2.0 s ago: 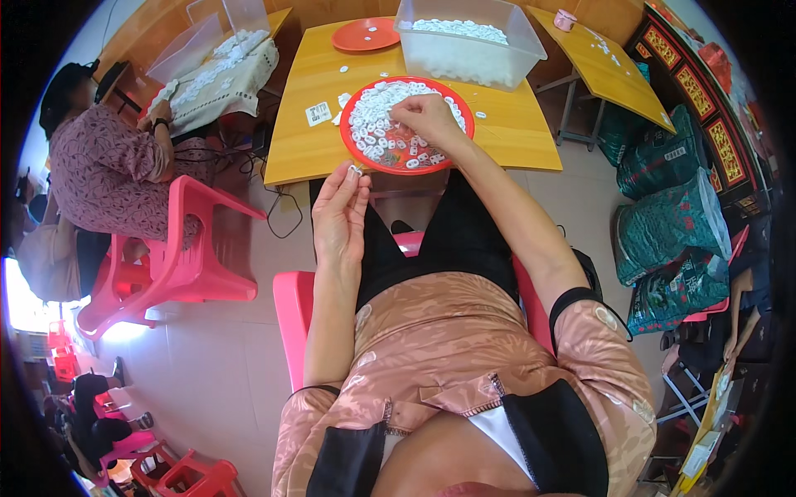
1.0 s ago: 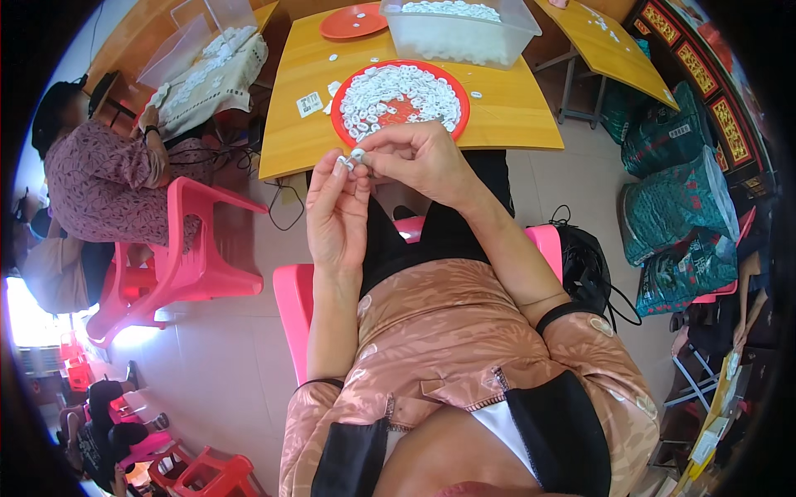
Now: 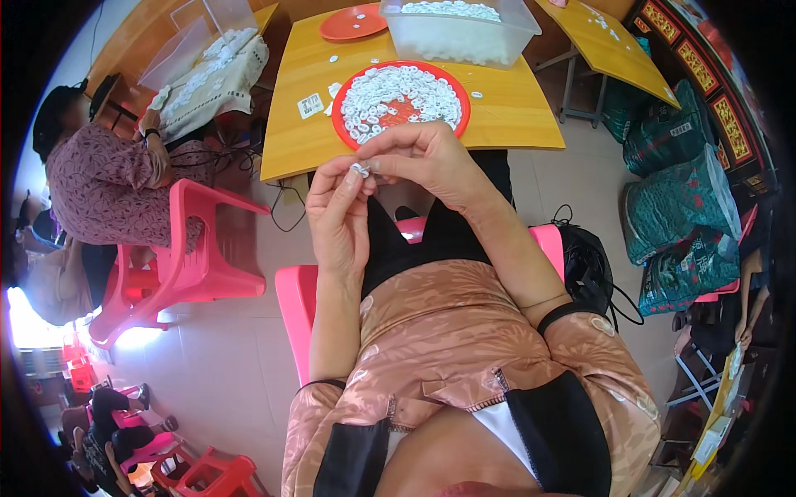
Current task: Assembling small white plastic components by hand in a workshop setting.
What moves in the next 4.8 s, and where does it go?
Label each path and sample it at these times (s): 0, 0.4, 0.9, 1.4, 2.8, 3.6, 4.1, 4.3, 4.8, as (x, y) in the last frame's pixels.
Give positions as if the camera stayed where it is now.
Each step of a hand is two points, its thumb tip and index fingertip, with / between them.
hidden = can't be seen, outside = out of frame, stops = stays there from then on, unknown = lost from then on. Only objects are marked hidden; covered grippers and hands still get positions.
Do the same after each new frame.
white oval plastic shell: (363, 171) (367, 151) (372, 149) hidden (356, 169) (285, 194) (312, 188) (324, 184) (349, 171)
left hand: (352, 186)/(352, 169) (347, 179)/(342, 164) (354, 179)/(348, 164) (350, 179)/(345, 166) (353, 185)/(361, 157) (285, 207)/(300, 184) (302, 205)/(318, 175) (308, 195)/(330, 165) (334, 181)/(351, 165)
right hand: (374, 172)/(361, 167) (380, 162)/(366, 148) (382, 164)/(370, 149) unknown

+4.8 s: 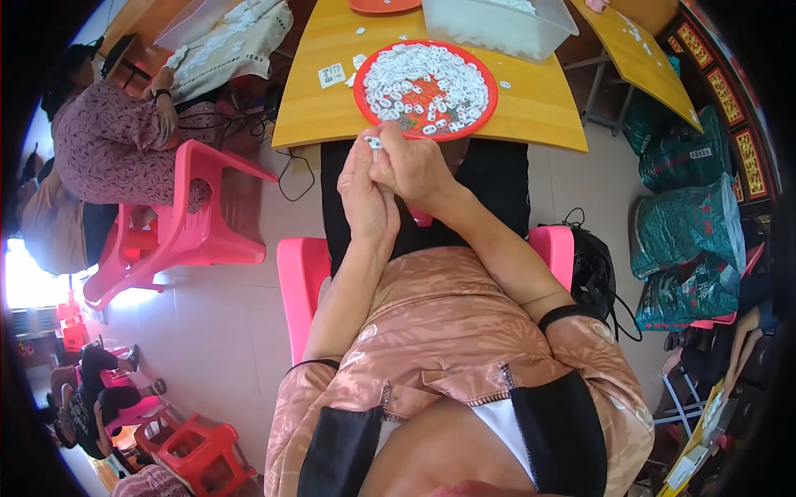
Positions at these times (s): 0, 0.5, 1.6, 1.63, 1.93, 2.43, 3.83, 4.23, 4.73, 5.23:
white oval plastic shell: (373, 143) (360, 130) hidden hidden hidden hidden hidden hidden hidden hidden
left hand: (356, 152)/(376, 137) (341, 144)/(360, 122) (360, 135)/(376, 122) (360, 136)/(376, 125) (375, 138)/(390, 134) (371, 142)/(383, 135) (412, 155)/(415, 139) (413, 148)/(415, 135) (394, 136)/(390, 119) (384, 137)/(385, 128)
right hand: (371, 166)/(382, 147) (387, 132)/(373, 143) outside/(485, 3) (483, 9)/(481, 16) (448, 87)/(452, 87) (432, 92)/(439, 92) (437, 81)/(443, 81) (436, 84)/(446, 81) (403, 130)/(405, 136) (400, 138)/(395, 136)

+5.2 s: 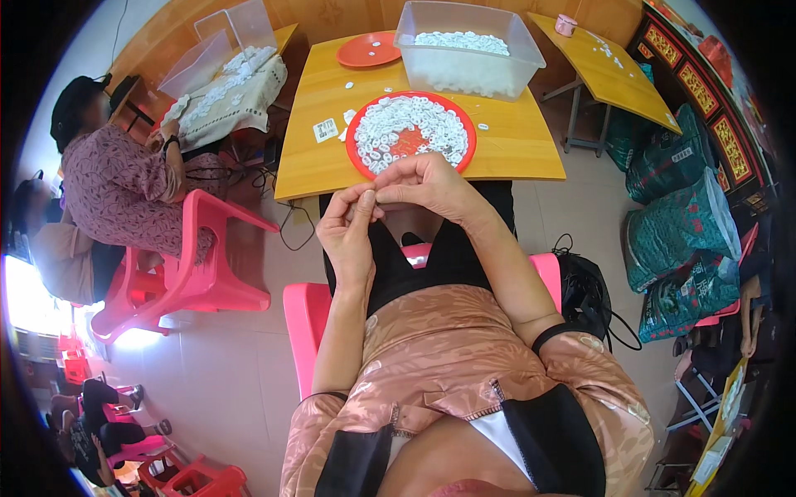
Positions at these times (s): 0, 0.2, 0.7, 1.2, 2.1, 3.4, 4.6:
left hand: (372, 204)/(372, 196) (365, 204)/(368, 197) (366, 206)/(360, 191) (368, 206)/(365, 198) (371, 203)/(368, 197) (374, 202)/(372, 196) (354, 203)/(352, 196)
right hand: (384, 203)/(381, 201) (382, 205)/(380, 198) (390, 196)/(384, 192) (393, 201)/(388, 197) (396, 198)/(393, 194) (390, 197)/(391, 194) (402, 138)/(400, 128)

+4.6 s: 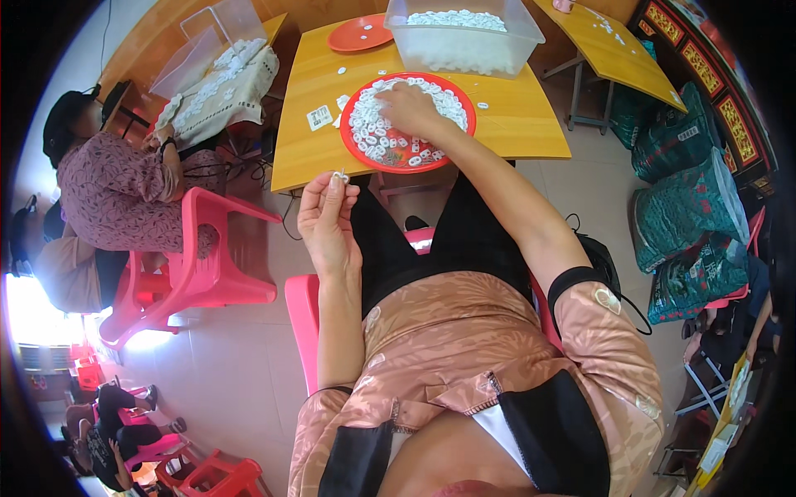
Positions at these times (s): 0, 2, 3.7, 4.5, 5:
small white plastic insert: (340, 178) (354, 175) (363, 196) (361, 199) (381, 200)
left hand: (336, 191)/(334, 184) (348, 189)/(346, 182) (357, 210)/(355, 203) (357, 213)/(355, 205) (375, 214)/(373, 206)
right hand: (390, 120)/(388, 110) (399, 132)/(397, 130) (420, 164)/(425, 162) (437, 147)/(439, 143) (453, 136)/(455, 133)

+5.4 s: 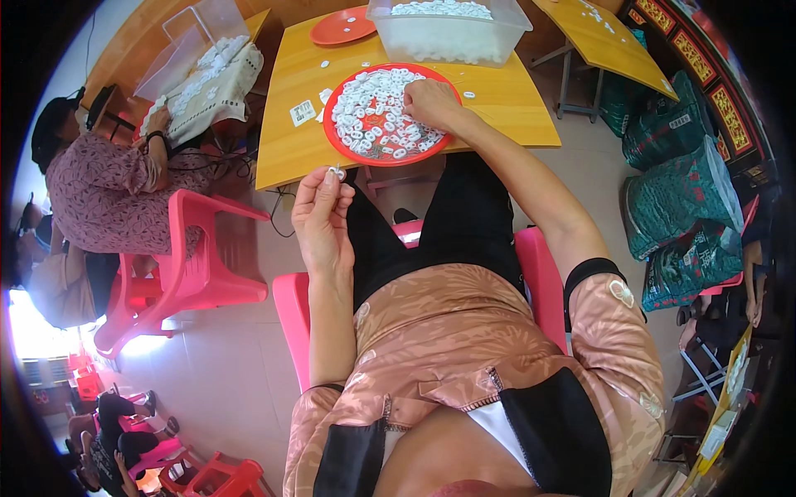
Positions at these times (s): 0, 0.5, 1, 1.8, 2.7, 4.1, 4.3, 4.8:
small white plastic insert: (337, 173) (337, 171) (335, 173) (349, 167) (349, 164) (310, 173) (289, 178) (327, 180)
white oval plastic shell: hidden hidden hidden hidden hidden (320, 157) (315, 173) (333, 181)
left hand: (330, 187)/(330, 180) (330, 186)/(330, 179) (328, 189)/(327, 181) (342, 180)/(342, 172) (341, 178)/(341, 170) (302, 187)/(301, 180) (286, 193)/(283, 186) (322, 196)/(319, 189)
right hand: (414, 115)/(413, 114) (404, 118)/(404, 118) (423, 110)/(422, 110) (438, 101)/(437, 103) (403, 111)/(405, 108) (330, 171)/(327, 173) (332, 186)/(330, 178) (327, 195)/(318, 195)

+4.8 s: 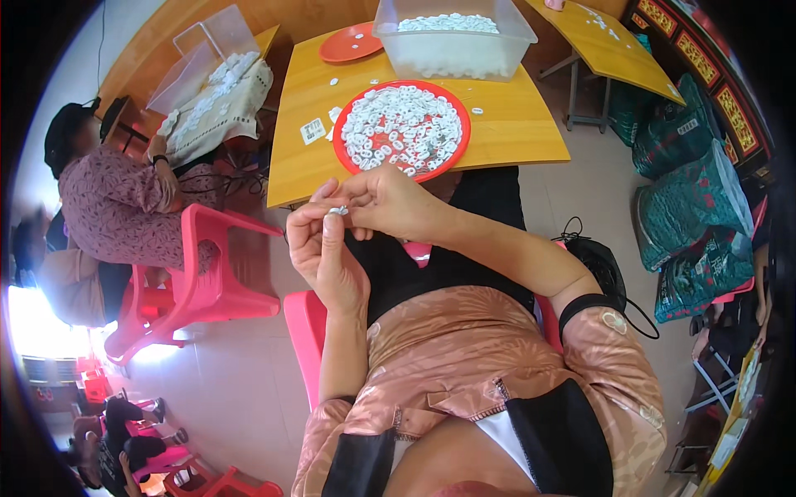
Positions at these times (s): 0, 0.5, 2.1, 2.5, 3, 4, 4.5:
small white plastic insert: (336, 211) hidden (317, 211) (324, 210) (326, 210) (328, 204) (332, 202)
white oval plastic shell: (342, 210) (359, 213) (328, 187) stops
left hand: (331, 226)/(328, 219) (352, 226)/(351, 224) (311, 224)/(308, 220) (316, 221)/(315, 216) (318, 222)/(316, 216) (322, 212)/(319, 208) (325, 210)/(323, 205)
right hand: (336, 224)/(328, 223) (340, 216)/(339, 227) (340, 196)/(324, 190) (340, 197)/(325, 191) (341, 197)/(325, 191) (340, 191)/(327, 187) (337, 189)/(324, 187)

